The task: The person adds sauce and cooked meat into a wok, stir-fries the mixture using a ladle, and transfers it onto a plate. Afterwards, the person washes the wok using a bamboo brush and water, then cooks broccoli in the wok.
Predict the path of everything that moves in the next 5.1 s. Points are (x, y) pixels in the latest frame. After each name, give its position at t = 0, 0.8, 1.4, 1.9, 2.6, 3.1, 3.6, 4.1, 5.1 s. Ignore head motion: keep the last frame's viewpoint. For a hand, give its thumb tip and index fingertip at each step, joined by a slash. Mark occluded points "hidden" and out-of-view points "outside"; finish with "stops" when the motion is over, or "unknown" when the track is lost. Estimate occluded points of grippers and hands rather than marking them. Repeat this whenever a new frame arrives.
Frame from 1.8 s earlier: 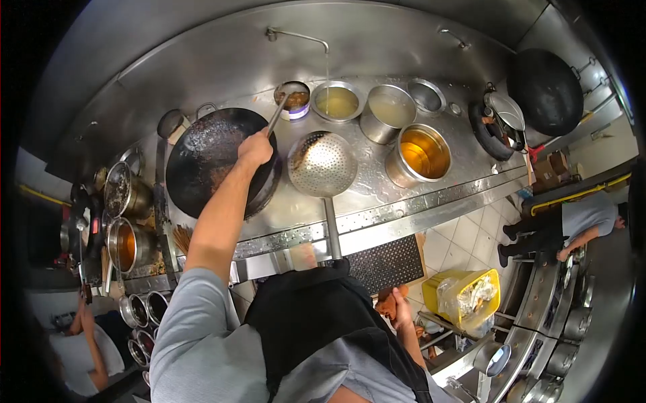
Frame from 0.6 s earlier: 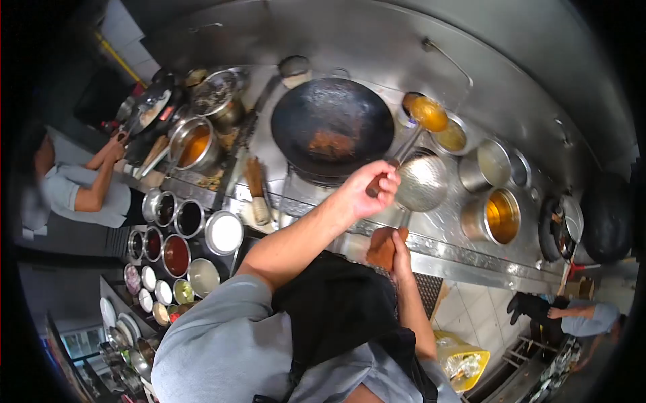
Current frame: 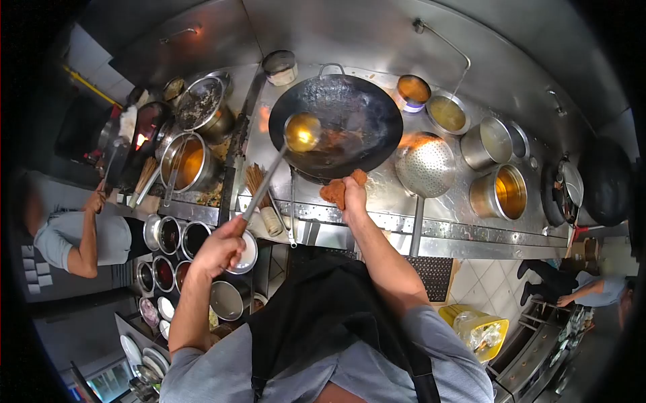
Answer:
steel ladle with wooden handle: (276, 164) (461, 137) (455, 136) (343, 177) (444, 126) (477, 135) (414, 125) (284, 137) (290, 160)
bamboo wok brush: (263, 201) (263, 201) (263, 201) (263, 201) (263, 201) (263, 201) (263, 201) (254, 184) (353, 125)
orange cloth: (341, 188) (473, 308) (431, 255) (372, 241) stops
left hand: (246, 244)/(247, 213) (463, 166)/(463, 161) (439, 154)/(441, 155) (303, 233)/(309, 221) (426, 186)/(421, 160) (475, 144)/(474, 146) (402, 154)/(400, 153) (259, 202)/(266, 176) (282, 202)/(287, 194)
right hand: (343, 180)/(340, 178) (487, 299)/(480, 297) (431, 252)/(440, 240) (369, 244)/(381, 231) (431, 329)/(438, 331) (435, 345)/(443, 345) (369, 231)/(372, 219) (258, 224)/(259, 213) (363, 135)/(365, 123)

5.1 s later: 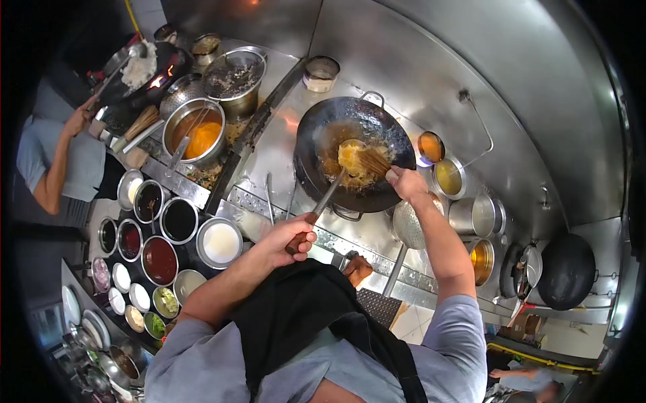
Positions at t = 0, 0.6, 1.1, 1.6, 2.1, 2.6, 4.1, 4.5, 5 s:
steel ladle with wooden handle: (332, 188) (337, 170) (338, 196) (337, 198) (336, 197) (337, 177) (314, 170) (308, 174) (339, 175)
bamboo wok brush: (378, 165) (387, 158) (369, 174) (374, 163) (368, 165) (386, 159) (382, 172) (386, 180) (406, 203)
left hand: (312, 227)/(316, 219) (309, 227)/(312, 203) (306, 235)/(318, 229) (299, 232)/(318, 228) (300, 233)/(318, 227) (307, 231)/(309, 211) (234, 171)/(230, 171) (231, 171)/(224, 171) (280, 234)/(273, 233)
right hand: (388, 181)/(392, 170) (399, 177)/(403, 163) (388, 188)/(391, 176) (382, 178)/(387, 163) (378, 179)/(382, 165) (397, 183)/(401, 164) (396, 192)/(403, 179) (401, 201)/(408, 191) (418, 235)/(420, 227)

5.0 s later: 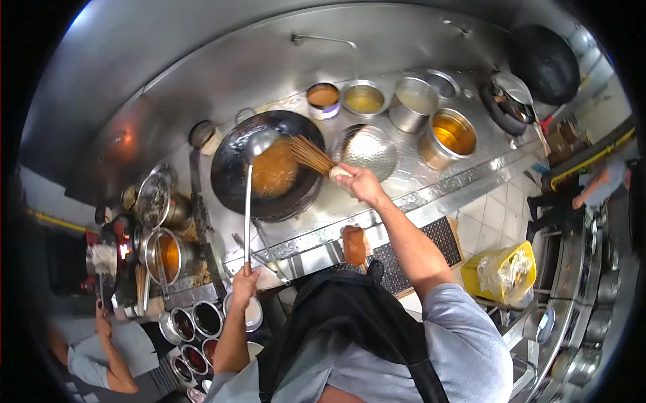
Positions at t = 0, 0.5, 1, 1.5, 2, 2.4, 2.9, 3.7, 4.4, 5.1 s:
steel ladle with wooden handle: (248, 196) (440, 131) (445, 140) (450, 149) stops
bamboo wok brush: (320, 161) (490, 201) (458, 165) (252, 189) (251, 146) (263, 144) (270, 154) (265, 197) (237, 150) (247, 153)
left hand: (258, 270)/(254, 274) (423, 181)/(417, 167) (458, 223)/(442, 191) (237, 205)/(239, 191) (251, 164)/(246, 159) (264, 160)/(258, 153) (272, 164)/(270, 157) (250, 213)/(254, 201) (228, 168)/(228, 162) (244, 173)/(240, 161)
right hand: (339, 176)/(342, 167) (490, 229)/(494, 221) (447, 227)/(463, 207) (274, 222)/(275, 217) (272, 220)/(275, 221) (278, 220)/(278, 221) (278, 220)/(280, 220) (277, 219)/(279, 220) (273, 223)/(274, 223) (272, 223)/(276, 222)

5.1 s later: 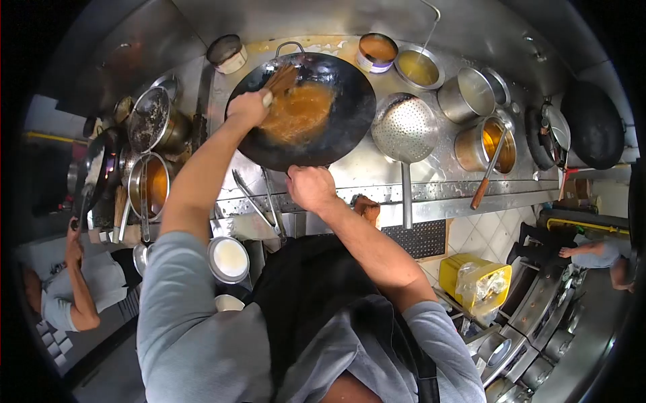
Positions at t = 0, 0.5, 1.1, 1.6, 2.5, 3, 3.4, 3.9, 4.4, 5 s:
steel ladle with wooden handle: (494, 161) (494, 161) (494, 161) (494, 161) (494, 161) (496, 148) (448, 94) (451, 97) (389, 161) (444, 96)
black two-handled wok: (301, 111) (300, 110) (298, 133) (305, 113) (298, 104) stops
bamboo wok brush: (278, 85) (282, 95) (237, 116) (210, 153) (237, 197) stops
left hand: (270, 108)/(268, 93) (276, 114)/(275, 102) (207, 170)/(202, 139) (214, 199)/(201, 183) (283, 226)/(284, 221) (296, 210)/(299, 202) (326, 188)/(322, 170) (323, 189)/(320, 171) (318, 188)/(314, 171) (290, 245)/(288, 232)
right hand: (293, 181)/(298, 181) (296, 179)/(300, 179) (298, 225)/(310, 226) (309, 201)/(326, 203) (294, 183)/(295, 175) (476, 171)/(474, 172) (448, 124)/(452, 125) (468, 122)/(457, 116) (436, 223)/(413, 208) (452, 130)/(453, 118)

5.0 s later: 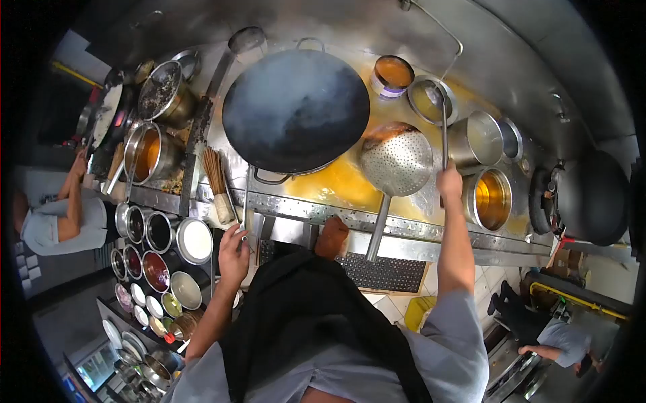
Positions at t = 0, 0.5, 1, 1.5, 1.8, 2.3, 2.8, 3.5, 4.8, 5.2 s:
steel ladle with wooden handle: (445, 136) (443, 129) (339, 183) (466, 207) (487, 229) (479, 225) stops
bamboo wok brush: (217, 185) (217, 185) (217, 181) (191, 169) (275, 147) (295, 134) (284, 97) (264, 115) (274, 121) (276, 117)
left hand: (245, 245)/(246, 233) (245, 244)/(246, 234) (234, 216)/(210, 196) (187, 216)/(181, 188) (243, 171)/(254, 141) (273, 148)/(288, 130) (267, 109)/(267, 101) (242, 128)/(249, 122) (259, 132)/(270, 115) (263, 126)/(270, 113)
right hand: (444, 172)/(449, 160) (455, 151)/(450, 149) (385, 252)/(370, 229) (426, 259)/(446, 248) (463, 249)/(476, 245) (252, 193)/(260, 180) (262, 184)/(264, 184) (263, 189)/(264, 190) (268, 191)/(272, 191) (268, 190)/(273, 191)

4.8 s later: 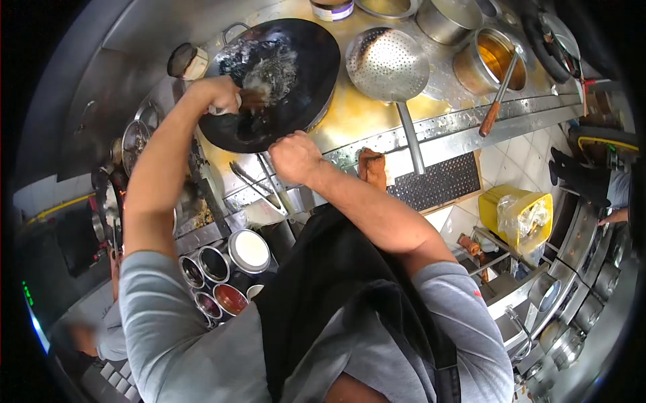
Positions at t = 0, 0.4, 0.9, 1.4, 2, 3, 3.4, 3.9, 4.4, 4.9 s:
black two-handled wok: (270, 85) (269, 83) (269, 86) (268, 84) (268, 83) (267, 84) (270, 82) (271, 85) (267, 86) (273, 116)
bamboo wok brush: (246, 99) (246, 94) (249, 119) (259, 81) (289, 90) (250, 127) (258, 116) (248, 107) (221, 70) (164, 139)
left hand: (235, 115)/(238, 96) (236, 108)/(237, 94) (238, 124)/(241, 109) (259, 95)/(256, 84) (280, 125)/(280, 98) (235, 158)/(241, 127) (247, 147)/(250, 129) (230, 125)/(238, 100) (227, 94)/(224, 89) (174, 173)/(160, 150)
right hand: (278, 161)/(283, 159) (279, 160)/(284, 158) (283, 160)/(285, 159) (285, 157)/(286, 156) (281, 157)/(286, 155) (283, 155)/(286, 156) (287, 155)/(288, 155) (287, 157)/(287, 157) (278, 159)/(282, 157) (290, 211)/(300, 209)

